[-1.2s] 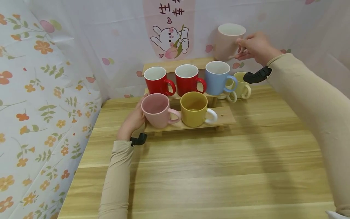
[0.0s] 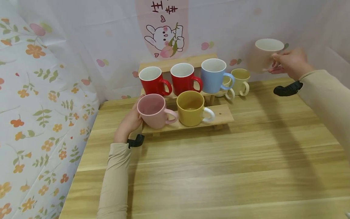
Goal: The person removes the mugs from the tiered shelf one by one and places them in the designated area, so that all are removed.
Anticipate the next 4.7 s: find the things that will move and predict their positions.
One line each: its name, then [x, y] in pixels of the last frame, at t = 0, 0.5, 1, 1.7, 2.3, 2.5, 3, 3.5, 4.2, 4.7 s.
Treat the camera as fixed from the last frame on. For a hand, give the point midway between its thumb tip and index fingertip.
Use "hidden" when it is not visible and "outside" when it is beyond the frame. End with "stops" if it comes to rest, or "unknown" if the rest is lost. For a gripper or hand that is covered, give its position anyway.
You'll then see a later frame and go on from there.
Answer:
pale pinkish beige mug: [266, 55] [269, 66] [262, 75] [257, 77] [257, 77] [262, 74] stops
right hand: [276, 59] [276, 72] [270, 81] [267, 84] [266, 84] [271, 81] [274, 76] [265, 80] [255, 80] [247, 80]

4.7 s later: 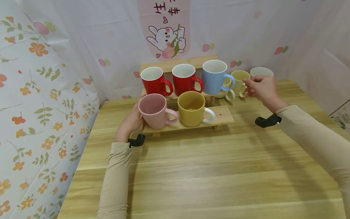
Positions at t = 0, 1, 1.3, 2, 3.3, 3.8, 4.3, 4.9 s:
light blue mug: [214, 77] [214, 77] [214, 77] [214, 76] [244, 77] [251, 83] [249, 91] [245, 96]
right hand: [247, 82] [233, 78] [231, 79] [231, 81] [261, 84] [268, 90] [264, 97] [259, 102]

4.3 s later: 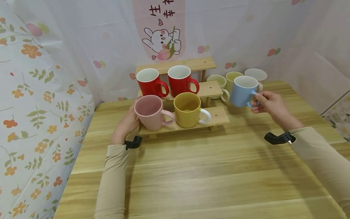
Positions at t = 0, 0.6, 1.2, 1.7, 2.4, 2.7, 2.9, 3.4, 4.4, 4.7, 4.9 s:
light blue mug: [243, 91] [240, 97] [229, 99] [223, 99] [223, 99] [223, 99] [223, 99] [221, 105] stops
right hand: [258, 97] [253, 102] [242, 105] [235, 107] [231, 107] [231, 107] [231, 107] [236, 103] [209, 87] [202, 85] [200, 84]

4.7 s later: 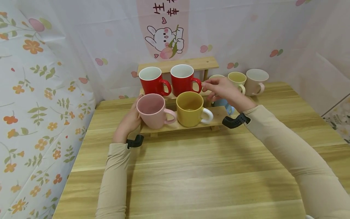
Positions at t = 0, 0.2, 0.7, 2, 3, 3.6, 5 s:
red mug with white inside: [182, 79] [182, 79] [182, 79] [191, 79] [218, 84] [239, 85] [250, 103]
right hand: [205, 85] [203, 83] [200, 83] [207, 85] [235, 92] [256, 94] [262, 110]

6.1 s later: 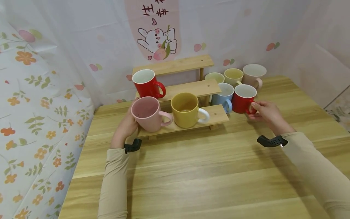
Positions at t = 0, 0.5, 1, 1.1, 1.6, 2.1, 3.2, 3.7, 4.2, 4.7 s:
red mug with white inside: [243, 99] [242, 99] [239, 95] [238, 95] [235, 95] [230, 101] stops
right hand: [253, 106] [252, 104] [250, 101] [250, 100] [249, 99] [254, 95] [228, 83] [211, 79] [198, 79] [187, 78]

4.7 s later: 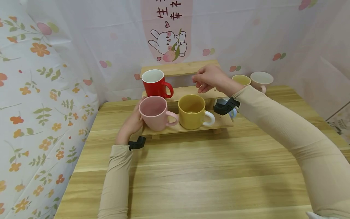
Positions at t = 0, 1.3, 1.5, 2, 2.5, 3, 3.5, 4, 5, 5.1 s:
red mug with white inside: [154, 83] [154, 83] [154, 83] [154, 83] [154, 82] [155, 83] [161, 82] [177, 78] [214, 74] [217, 75]
right hand: [196, 80] [177, 80] [175, 82] [169, 84] [167, 86] [168, 87] [174, 84] [191, 80] [228, 76] [231, 77]

